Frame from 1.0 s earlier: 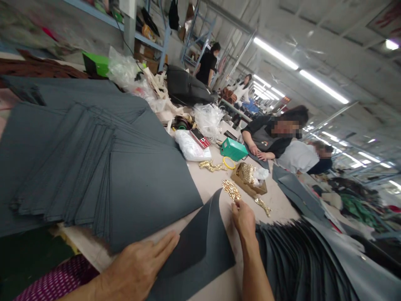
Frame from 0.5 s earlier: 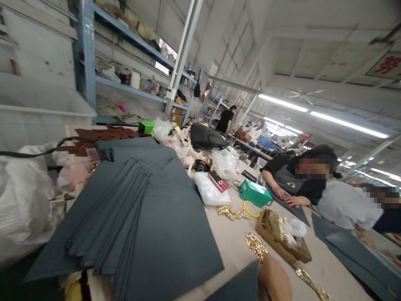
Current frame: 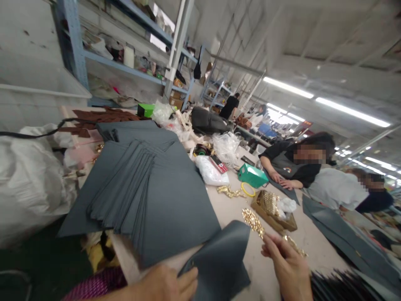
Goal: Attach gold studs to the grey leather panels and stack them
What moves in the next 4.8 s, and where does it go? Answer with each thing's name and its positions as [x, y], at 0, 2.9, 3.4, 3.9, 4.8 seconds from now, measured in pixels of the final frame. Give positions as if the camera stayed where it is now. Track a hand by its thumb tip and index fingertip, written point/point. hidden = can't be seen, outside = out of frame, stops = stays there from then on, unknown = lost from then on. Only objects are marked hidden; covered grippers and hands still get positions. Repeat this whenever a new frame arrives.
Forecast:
grey leather panel: [221, 261] outside outside stops
grey leather panel: [177, 211] [177, 211] [177, 211] [177, 211] [172, 281]
handful of gold studs: hidden hidden [192, 297] [155, 284] hidden
gold stud: hidden hidden hidden [180, 258] [170, 281]

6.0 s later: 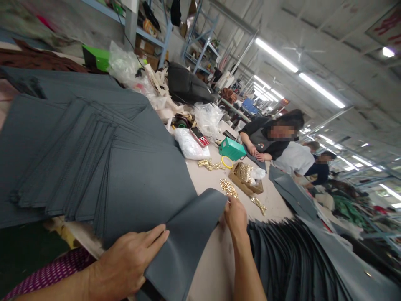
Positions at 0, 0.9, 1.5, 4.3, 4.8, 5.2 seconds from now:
grey leather panel: [187, 238] [186, 242] [186, 237] [332, 255] stops
handful of gold studs: hidden hidden hidden [161, 274] [142, 266] [127, 260]
left hand: [128, 273]/[169, 236] [149, 272]/[166, 243] [151, 270]/[157, 254] [165, 277]/[181, 230] [144, 273]/[163, 221] unknown
right hand: [228, 202]/[225, 198] [216, 202]/[217, 201] [165, 234]/[159, 242] [208, 293]/[208, 274] [154, 263]/[148, 253] [146, 254]/[142, 245]

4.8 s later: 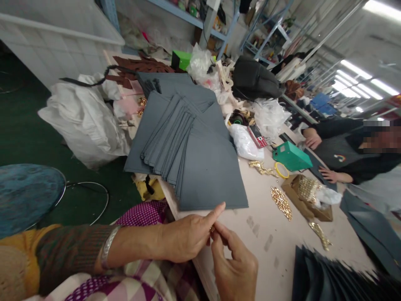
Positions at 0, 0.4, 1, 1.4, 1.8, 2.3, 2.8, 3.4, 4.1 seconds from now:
grey leather panel: [212, 171] [212, 171] [212, 171] [208, 211] [207, 231] [208, 229] [235, 229] [235, 226] [235, 221]
handful of gold studs: [210, 232] [198, 222] [184, 210] [156, 228] hidden hidden hidden hidden hidden
right hand: [219, 236]/[214, 225] [213, 225]/[209, 217] [212, 195]/[209, 192] [211, 222]/[208, 230] [206, 223]/[204, 227] [202, 223]/[201, 230] unknown

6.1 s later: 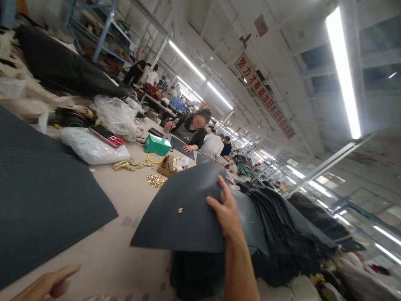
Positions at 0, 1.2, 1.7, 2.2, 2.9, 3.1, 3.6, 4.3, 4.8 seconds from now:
grey leather panel: [47, 205] [47, 205] [47, 205] [47, 205] [28, 262] [27, 265] [31, 256] [33, 267] [41, 273]
right hand: [209, 197]/[220, 177] outside unknown

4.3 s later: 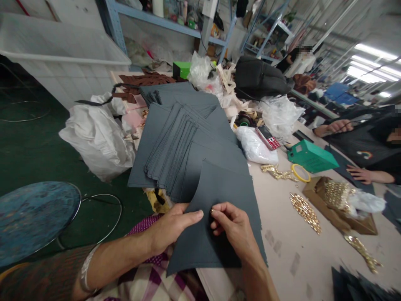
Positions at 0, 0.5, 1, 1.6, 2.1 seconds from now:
grey leather panel: [219, 219] [227, 230] [265, 263] [265, 255] [270, 259]
gold stud: [212, 210] [219, 217] hidden hidden hidden
left hand: [207, 213]/[210, 220] [215, 221]/[218, 226] [212, 252]/[242, 239] [209, 256]/[240, 242] [219, 261]/[244, 249]
right hand: [211, 209]/[212, 214] [218, 213]/[222, 218] [275, 242]/[266, 244] [312, 221]/[305, 221] unknown

